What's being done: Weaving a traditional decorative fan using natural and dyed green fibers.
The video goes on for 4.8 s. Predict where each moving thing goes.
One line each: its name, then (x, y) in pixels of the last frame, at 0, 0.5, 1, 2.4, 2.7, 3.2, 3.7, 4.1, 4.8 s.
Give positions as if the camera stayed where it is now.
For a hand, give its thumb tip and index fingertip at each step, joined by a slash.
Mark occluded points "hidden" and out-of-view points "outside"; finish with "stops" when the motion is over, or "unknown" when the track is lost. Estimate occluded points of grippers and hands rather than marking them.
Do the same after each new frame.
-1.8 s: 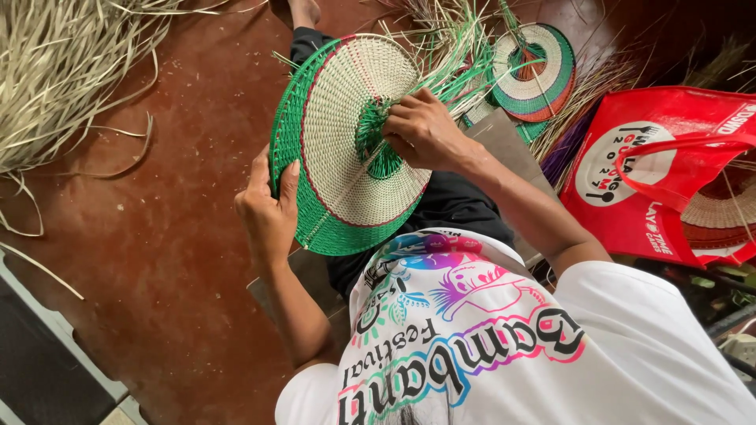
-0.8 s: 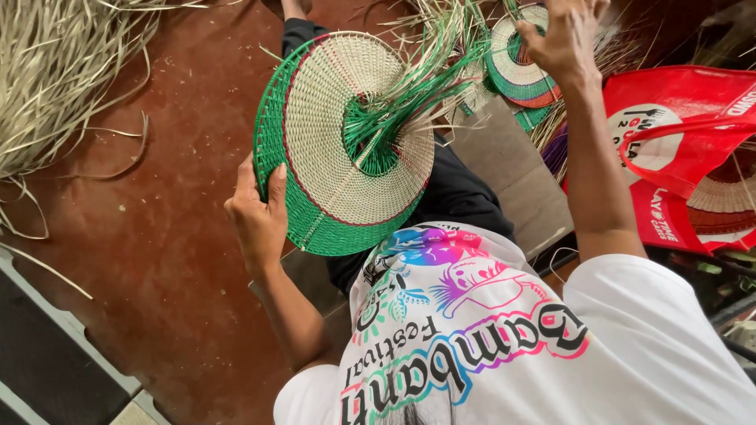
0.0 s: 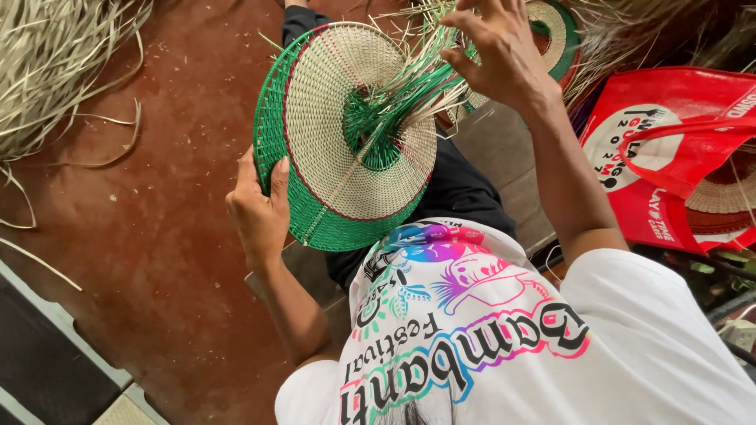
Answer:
round green and cream woven fan with loose fibers: (346, 136) (344, 137) (340, 137) (488, 77) (483, 78) (467, 69) (452, 85) (432, 92) (362, 92)
left hand: (284, 161)/(264, 142) (284, 161)/(261, 144) (276, 159)/(260, 143) (407, 88)/(409, 58) (369, 85)/(368, 56) (398, 77)/(394, 47) (382, 105)/(378, 75) (341, 119)/(335, 93) (274, 119)/(268, 94)
right hand: (444, 50)/(444, 22) (392, 99)/(389, 91) (378, 125)/(379, 118) (490, 88)/(489, 89) (647, 53)/(643, 56) (719, 92)/(719, 63) (470, 89)/(477, 94) (478, 95)/(485, 102) (593, 62)/(619, 49)

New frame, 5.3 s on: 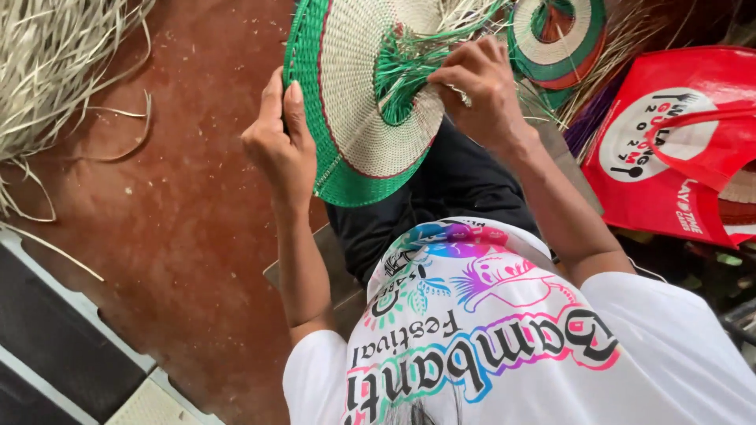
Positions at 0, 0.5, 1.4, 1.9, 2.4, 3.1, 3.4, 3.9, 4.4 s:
round green and cream woven fan with loose fibers: (366, 85) (368, 81) (371, 71) (369, 70) (363, 77) (368, 80) stops
left hand: (291, 89)/(284, 70) (301, 98)/(292, 75) (307, 101)/(298, 78) (307, 99)/(297, 75) (288, 108)/(274, 86) (304, 94)/(300, 70) (309, 93)/(304, 68) (311, 90)/(308, 79) (303, 103)/(293, 81)
right hand: (434, 81)/(430, 80) (399, 78)/(404, 65) (394, 80)/(400, 76) (390, 90)/(394, 86) (492, 37)/(488, 39) (388, 104)/(394, 95) (390, 103)/(402, 95) (384, 106)/(388, 102) (509, 23)/(499, 32)

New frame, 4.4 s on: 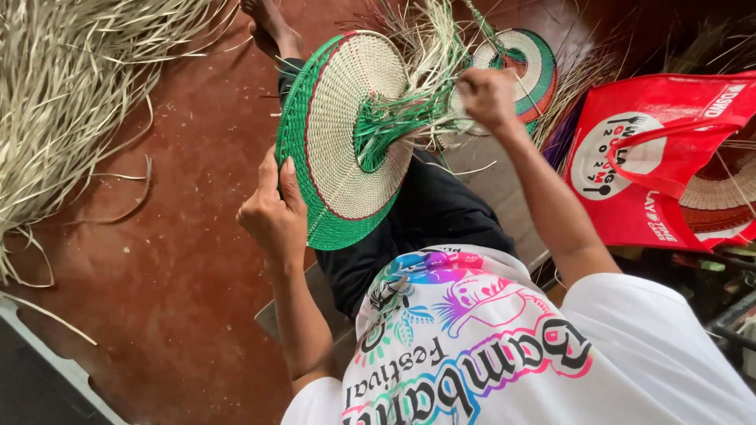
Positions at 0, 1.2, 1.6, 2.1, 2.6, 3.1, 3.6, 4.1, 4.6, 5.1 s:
round green and cream woven fan with loose fibers: (345, 139) (349, 141) (338, 140) (325, 148) (326, 148) (331, 148) (328, 152) (331, 149) (334, 148) (337, 147)
left hand: (286, 164)/(276, 146) (299, 163)/(289, 145) (286, 160)/(279, 141) (272, 163)/(272, 147) (286, 167)/(270, 149) (289, 173)/(272, 155) (290, 176)/(276, 156) (306, 181)/(285, 161) (293, 184)/(283, 163) (293, 186)/(284, 164)
right hand: (465, 81)/(457, 88) (396, 122)/(392, 103) (377, 137)/(374, 130) (383, 129)/(379, 125) (365, 151)/(363, 141) (399, 117)/(391, 119) (483, 123)/(485, 113) (360, 145)/(366, 134) (362, 151)/(363, 147) (496, 98)/(493, 98)

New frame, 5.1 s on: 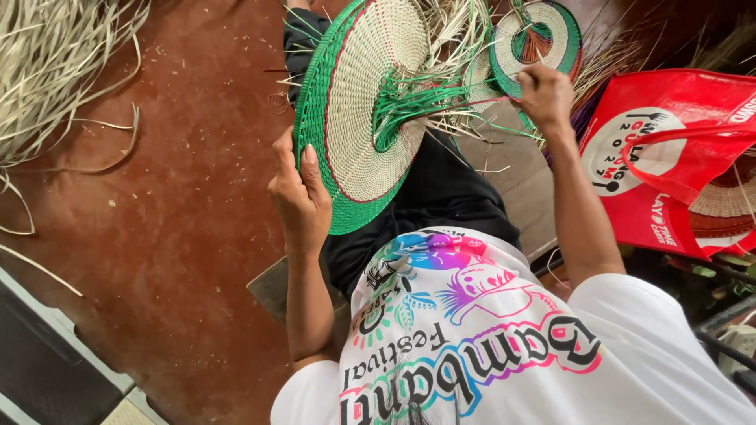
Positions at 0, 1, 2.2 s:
round green and cream woven fan with loose fibers: (360, 112) (348, 125) (373, 115)
left hand: (309, 152)/(300, 126) (302, 155)/(297, 138) (316, 156)/(315, 162)
right hand: (525, 73)/(521, 74) (383, 115)/(387, 99) (468, 82)/(460, 85)

